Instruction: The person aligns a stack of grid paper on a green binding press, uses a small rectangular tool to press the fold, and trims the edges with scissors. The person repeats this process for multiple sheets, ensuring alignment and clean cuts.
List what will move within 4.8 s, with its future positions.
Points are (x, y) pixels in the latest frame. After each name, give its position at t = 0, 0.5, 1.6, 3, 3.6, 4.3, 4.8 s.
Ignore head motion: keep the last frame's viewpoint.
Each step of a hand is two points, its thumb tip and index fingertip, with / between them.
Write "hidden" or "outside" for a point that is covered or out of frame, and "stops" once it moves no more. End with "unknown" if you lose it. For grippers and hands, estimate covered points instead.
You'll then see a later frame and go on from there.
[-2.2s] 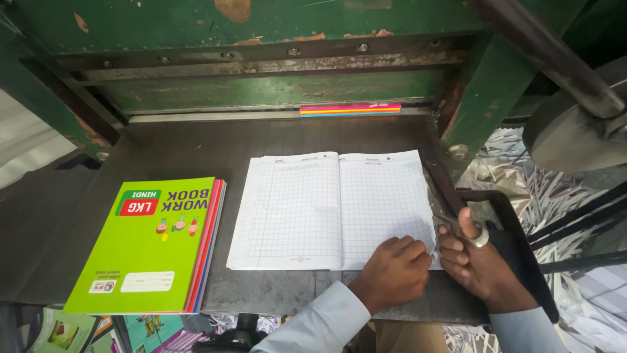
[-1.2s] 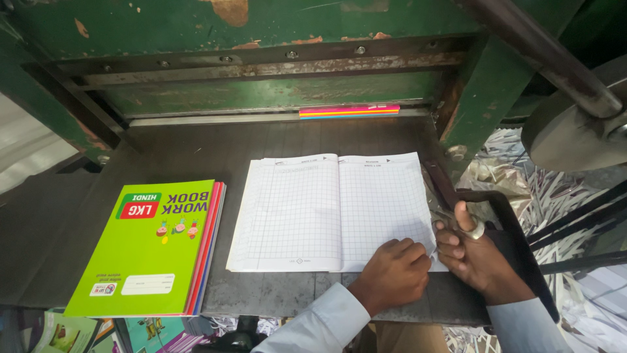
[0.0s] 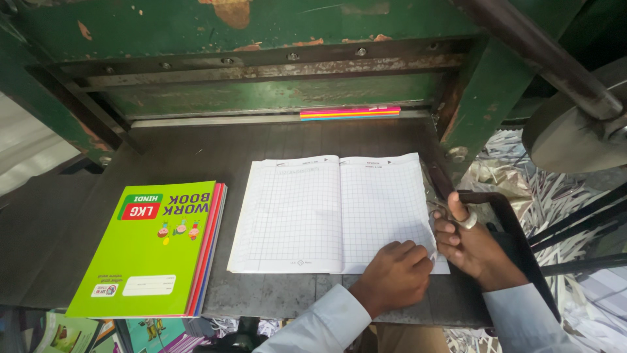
large metal scissors: (441, 205) (439, 199) (435, 190) (515, 251) (513, 254) (505, 253) (505, 253)
left hand: (425, 276)/(421, 275) (424, 276)/(421, 274) (426, 277)/(419, 278) (426, 278)/(426, 274) (430, 278)/(425, 278) (425, 266)/(432, 259) (419, 259)/(425, 247)
right hand: (459, 196)/(439, 218) (455, 190)/(437, 214) (449, 181)/(439, 202) (506, 269)/(518, 282) (507, 280)/(520, 287) (475, 256)/(484, 247) (426, 251)/(429, 243)

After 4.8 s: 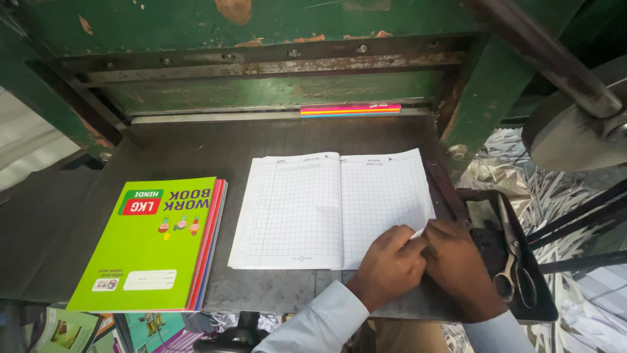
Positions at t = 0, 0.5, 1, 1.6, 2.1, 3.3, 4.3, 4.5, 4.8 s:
left hand: (418, 256)/(424, 244) (409, 238)/(416, 227) (365, 214)/(370, 202) (311, 211)/(310, 202) (278, 225)/(251, 206) (268, 246)/(257, 248) (275, 219)/(260, 223) (274, 220)/(263, 224) (270, 225)/(261, 229)
right hand: (424, 248)/(428, 241) (414, 247)/(415, 230) (412, 245)/(414, 232) (417, 240)/(418, 227) (418, 240)/(418, 228) (421, 240)/(421, 229) (346, 235)/(350, 211) (347, 234)/(353, 208) (346, 236)/(354, 209)

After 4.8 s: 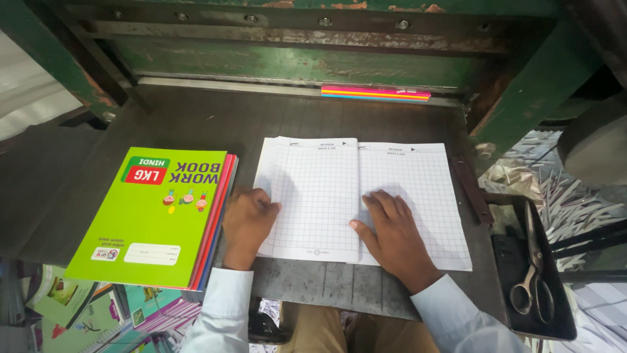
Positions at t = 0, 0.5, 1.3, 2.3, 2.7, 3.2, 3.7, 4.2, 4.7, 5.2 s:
flat dark brown pressing tool: (473, 193) (473, 193) (473, 193) (461, 175) (381, 200) (364, 216) (364, 209) (362, 189) (362, 168) (362, 153)
left hand: (277, 206)/(267, 209) (278, 209)/(266, 192) (337, 226)/(295, 200) (335, 227)/(295, 196) (309, 216)/(297, 197) (306, 217)/(297, 197) (323, 220)/(296, 197) stops
right hand: (356, 226)/(368, 199) (355, 226)/(370, 196) (405, 206)/(412, 190) (463, 193)/(470, 175) (393, 217)/(388, 196) (381, 235)/(365, 219) (385, 226)/(366, 215) (382, 203)/(364, 194) (381, 183)/(364, 173) (380, 166)/(367, 159)

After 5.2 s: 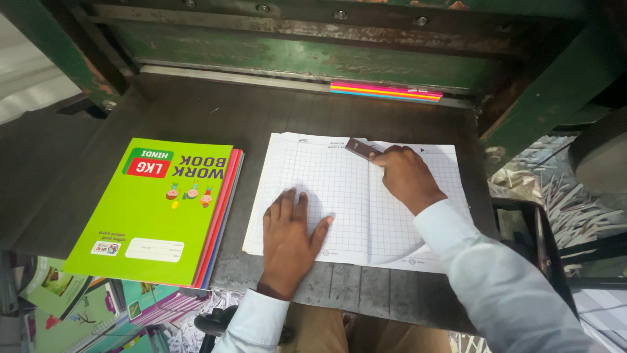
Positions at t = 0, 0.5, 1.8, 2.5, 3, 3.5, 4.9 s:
flat dark brown pressing tool: (369, 152) (368, 145) (368, 159) (368, 190) (367, 218) (367, 242) (418, 224)
left hand: (329, 220)/(301, 195) (330, 220)/(302, 195) (323, 217)/(302, 194) (317, 215)/(302, 194) stops
right hand: (386, 165)/(373, 158) (377, 149)/(371, 154) (384, 169)/(373, 162) (386, 200)/(374, 192) (387, 227)/(372, 215) (396, 253)/(375, 241) (428, 250)/(424, 225)

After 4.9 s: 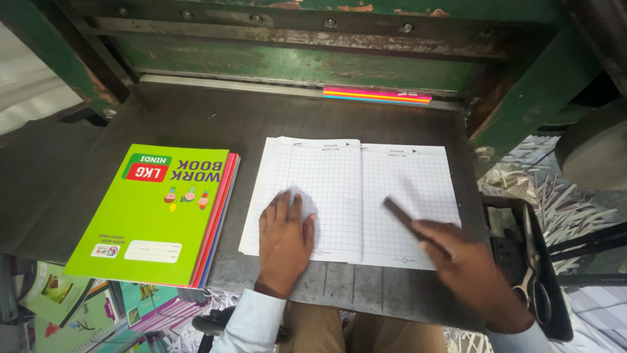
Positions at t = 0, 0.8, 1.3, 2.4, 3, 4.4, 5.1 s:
flat dark brown pressing tool: (411, 224) (474, 195) (479, 207) stops
right hand: (422, 250)/(418, 225) (475, 210)/(474, 205) (457, 235)/(470, 226) (463, 255)/(477, 239) (467, 252)/(480, 229) (413, 234)/(414, 210) (386, 238)/(383, 215)

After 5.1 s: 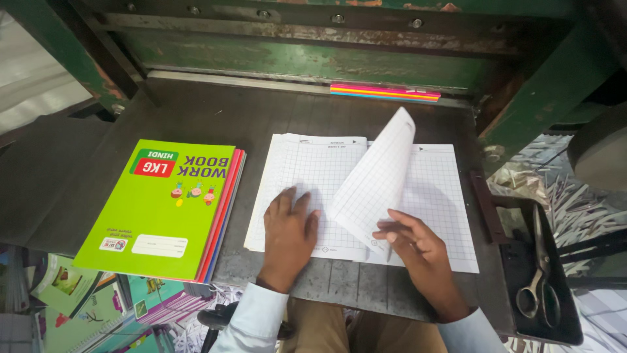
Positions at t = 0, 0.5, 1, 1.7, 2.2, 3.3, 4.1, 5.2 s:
flat dark brown pressing tool: (487, 208) (487, 208) (487, 208) (487, 208) (487, 208) (487, 208) (487, 208) (483, 195)
left hand: (317, 214)/(306, 195) (331, 202)/(320, 209) (321, 208)/(313, 209) (298, 216)/(290, 218) (282, 215)/(274, 219) (283, 219)/(276, 193) (368, 252)/(359, 211) (372, 272)/(358, 213)
right hand: (392, 236)/(389, 214) (386, 241)/(381, 219) (388, 240)/(383, 217) (376, 248)/(372, 217) (372, 250)/(366, 222) (370, 250)/(359, 228) (374, 252)/(366, 229) (481, 210)/(485, 195)

